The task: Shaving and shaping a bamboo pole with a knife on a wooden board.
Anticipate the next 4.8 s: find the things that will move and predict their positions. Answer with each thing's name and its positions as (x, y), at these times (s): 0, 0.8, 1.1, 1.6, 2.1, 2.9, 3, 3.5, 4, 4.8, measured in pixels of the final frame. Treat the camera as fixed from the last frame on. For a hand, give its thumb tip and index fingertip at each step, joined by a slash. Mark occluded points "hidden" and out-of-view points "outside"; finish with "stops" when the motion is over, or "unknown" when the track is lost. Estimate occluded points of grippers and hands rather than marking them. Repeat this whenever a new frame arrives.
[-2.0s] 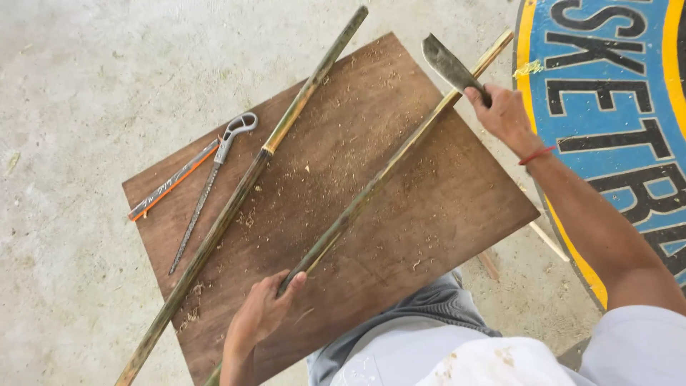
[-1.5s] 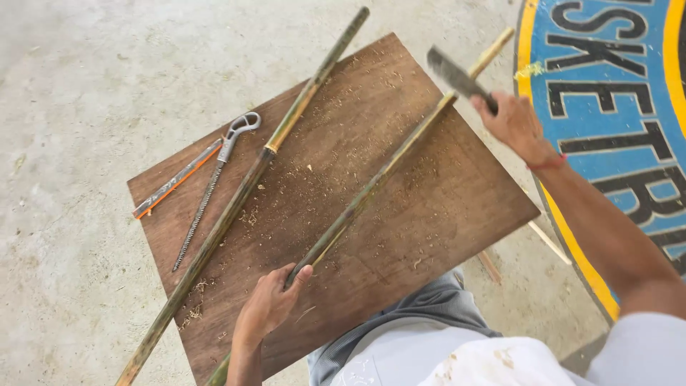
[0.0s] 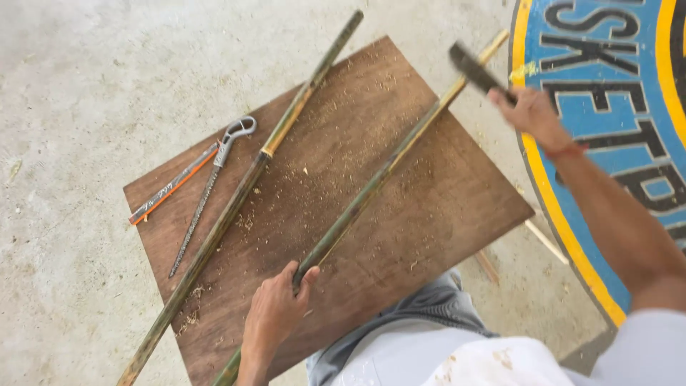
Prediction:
machete with dark handle: (504, 94) (493, 105) (479, 123) (468, 134) (477, 131) (500, 88) (496, 91) (492, 112) (499, 108) (523, 88)
green split bamboo pole: (359, 202) (350, 208) (355, 203) (363, 199) (364, 204) (369, 198) (369, 199) (368, 210) (356, 215) (350, 212)
left hand: (315, 263)/(296, 280) (307, 268)/(298, 278) (307, 266)/(298, 281) (312, 267)/(302, 284) (328, 247)/(319, 270) (327, 265)/(311, 278) (326, 268)/(314, 285) (316, 284)/(299, 298) (285, 309)/(279, 320) (301, 284)/(288, 283)
right hand: (495, 87)/(511, 101) (481, 114)/(493, 115) (466, 121)/(481, 122) (451, 137)/(477, 143) (457, 128)/(483, 144) (496, 79)/(500, 111) (486, 87)/(493, 111) (482, 100)/(494, 116) (480, 103)/(496, 115) (522, 67)/(519, 82)

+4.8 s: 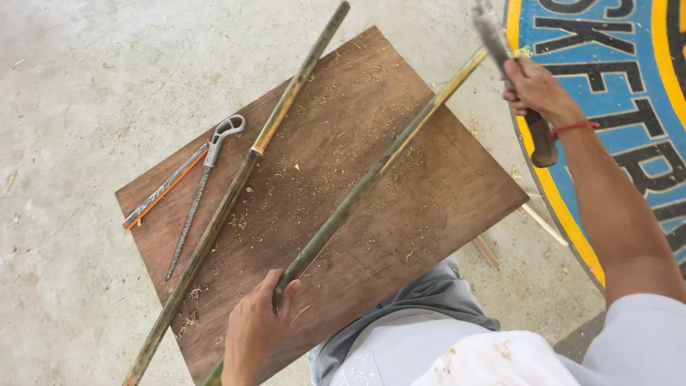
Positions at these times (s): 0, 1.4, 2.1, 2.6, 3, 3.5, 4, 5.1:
machete with dark handle: (512, 81) (473, 114) (472, 110) (496, 88) (500, 87) (508, 96) (501, 91) (469, 86)
green split bamboo pole: (343, 211) (371, 200) (372, 194) (369, 198) (372, 195) (365, 197) (354, 195) (336, 197)
left hand: (296, 284)/(284, 284) (333, 271)/(316, 256) (342, 256)/(331, 251) (333, 270)/(316, 260) (334, 265)/(317, 254) (330, 259)/(313, 245) (301, 288)/(282, 272) (308, 247)/(298, 260)
right hand: (510, 60)/(508, 75) (465, 99)/(476, 120) (460, 119)/(467, 126) (485, 73)/(500, 92) (484, 80)/(493, 103) (491, 76)/(498, 104) (487, 77)/(496, 104) (451, 89)/(468, 102)

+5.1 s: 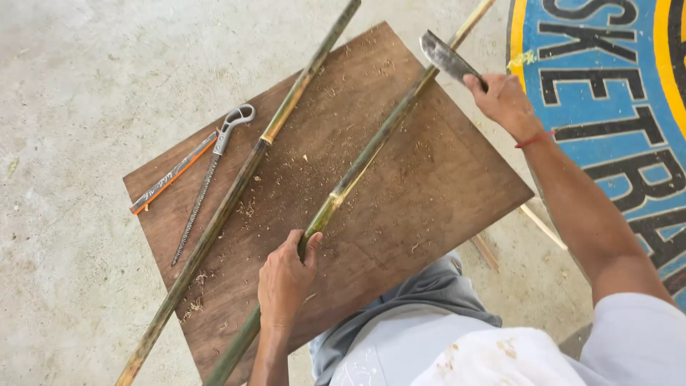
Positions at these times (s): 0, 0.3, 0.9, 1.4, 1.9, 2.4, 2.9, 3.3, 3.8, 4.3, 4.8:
machete with dark handle: (479, 84) (470, 98) (465, 106) (480, 101) (433, 138) (426, 150) (434, 166) (408, 183) (414, 168) (394, 189) (405, 171)
green split bamboo pole: (345, 187) (345, 180) (363, 139) (370, 138) (369, 135) (371, 131) (369, 134) (370, 135) (366, 133) (367, 138) (358, 142)
left hand: (317, 234)/(306, 248) (326, 207)/(311, 220) (348, 168)/(335, 164) (316, 198)/(292, 209) (318, 183)/(299, 215) (316, 181)/(301, 203) (328, 194)/(309, 195) (328, 191)/(308, 195) (321, 191)/(300, 196) (321, 185)/(308, 198) (306, 188)/(294, 205)
right hand: (461, 86)/(477, 100) (456, 92)/(473, 106) (454, 100)/(469, 122) (467, 92)/(482, 120) (422, 138)/(441, 158) (418, 156)/(420, 135) (425, 175)/(440, 163) (402, 192)/(414, 192) (410, 176)/(424, 180) (393, 197)/(404, 194) (409, 171)/(426, 180)

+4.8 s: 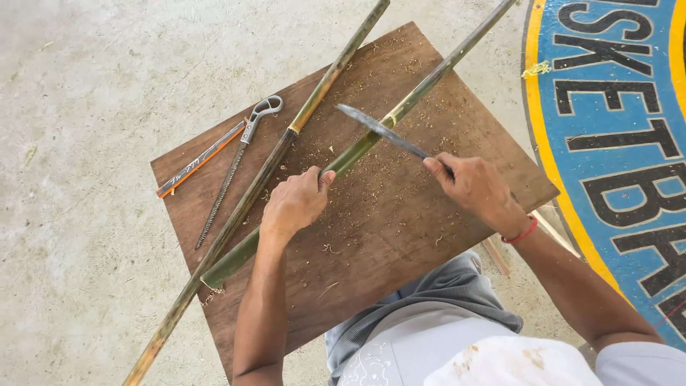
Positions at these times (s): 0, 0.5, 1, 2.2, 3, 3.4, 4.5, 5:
machete with dark handle: (427, 159) (471, 102) (459, 128) (457, 150) (446, 163) (475, 138) (530, 102) (538, 67)
green split bamboo pole: (384, 127) (381, 121) (391, 130) (348, 200) (344, 197) (341, 213) (338, 228) (359, 207)
left hand: (331, 169)/(316, 187) (338, 171)/(316, 174) (352, 173)/(336, 176) (298, 280)/(278, 281) (358, 205)/(338, 185) (339, 227)/(329, 210) (366, 219)/(355, 195) (363, 218)/(356, 197)
right hand: (432, 158)/(447, 169) (472, 106)/(480, 125) (454, 130)/(462, 136) (451, 157)/(461, 150) (438, 170)/(445, 154) (471, 139)/(477, 142) (514, 92)/(518, 99) (526, 56)/(533, 65)

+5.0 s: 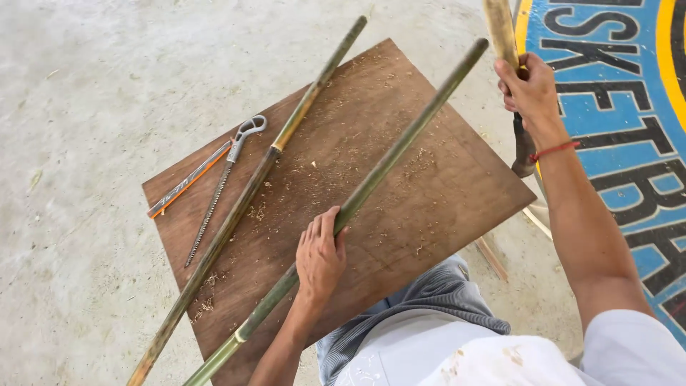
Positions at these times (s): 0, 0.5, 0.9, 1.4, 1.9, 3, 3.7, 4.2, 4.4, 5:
machete with dark handle: (512, 71) (517, 58) (515, 61) (514, 61) (513, 67) (508, 83) (488, 84) (473, 108) (464, 116) (470, 113)
green split bamboo pole: (341, 219) (349, 218) (349, 218) (351, 216) (350, 220) (349, 230) (341, 220) (342, 215) (342, 213) (335, 208)
left hand: (345, 229)/(337, 209) (342, 234)/(334, 217) (340, 238)/(331, 219) (341, 238)/(331, 220) (341, 239)/(333, 222) (353, 241)/(343, 224) (345, 226)/(336, 207) (345, 221)/(338, 198) (342, 218)/(337, 201) (331, 204)/(331, 207)
right hand: (499, 61)/(508, 69) (503, 45)/(513, 52) (506, 49)/(509, 57) (504, 51)/(509, 59) (500, 56)/(504, 63) (492, 75)/(497, 81) (476, 79)/(483, 77) (452, 107)/(468, 106) (444, 116)/(459, 115) (444, 113)/(462, 111)

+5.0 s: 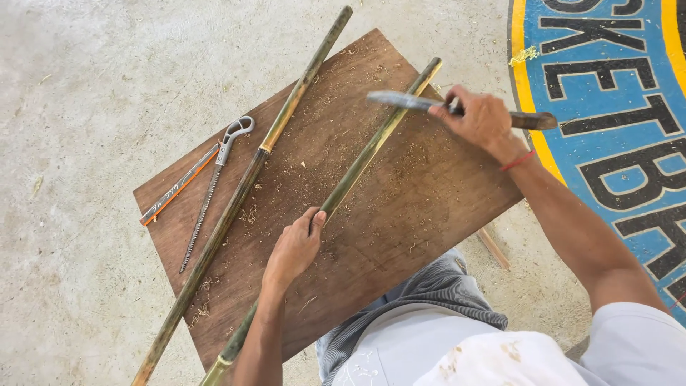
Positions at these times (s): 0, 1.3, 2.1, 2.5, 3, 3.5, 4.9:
machete with dark handle: (458, 109) (450, 104) (457, 114) (463, 99) (469, 76) (452, 67) (455, 65)
left hand: (320, 212)/(321, 214) (326, 211)/(325, 229) (325, 214)/(327, 227) (325, 216)/(326, 229) (336, 220)/(325, 227) (336, 220)/(326, 230) (334, 220)/(329, 232)
right hand: (431, 110)/(450, 107) (430, 109)/(445, 106) (434, 107)/(448, 106) (440, 96)/(453, 94) (463, 62)/(460, 78) (442, 56)/(442, 70) (434, 64)/(446, 75)

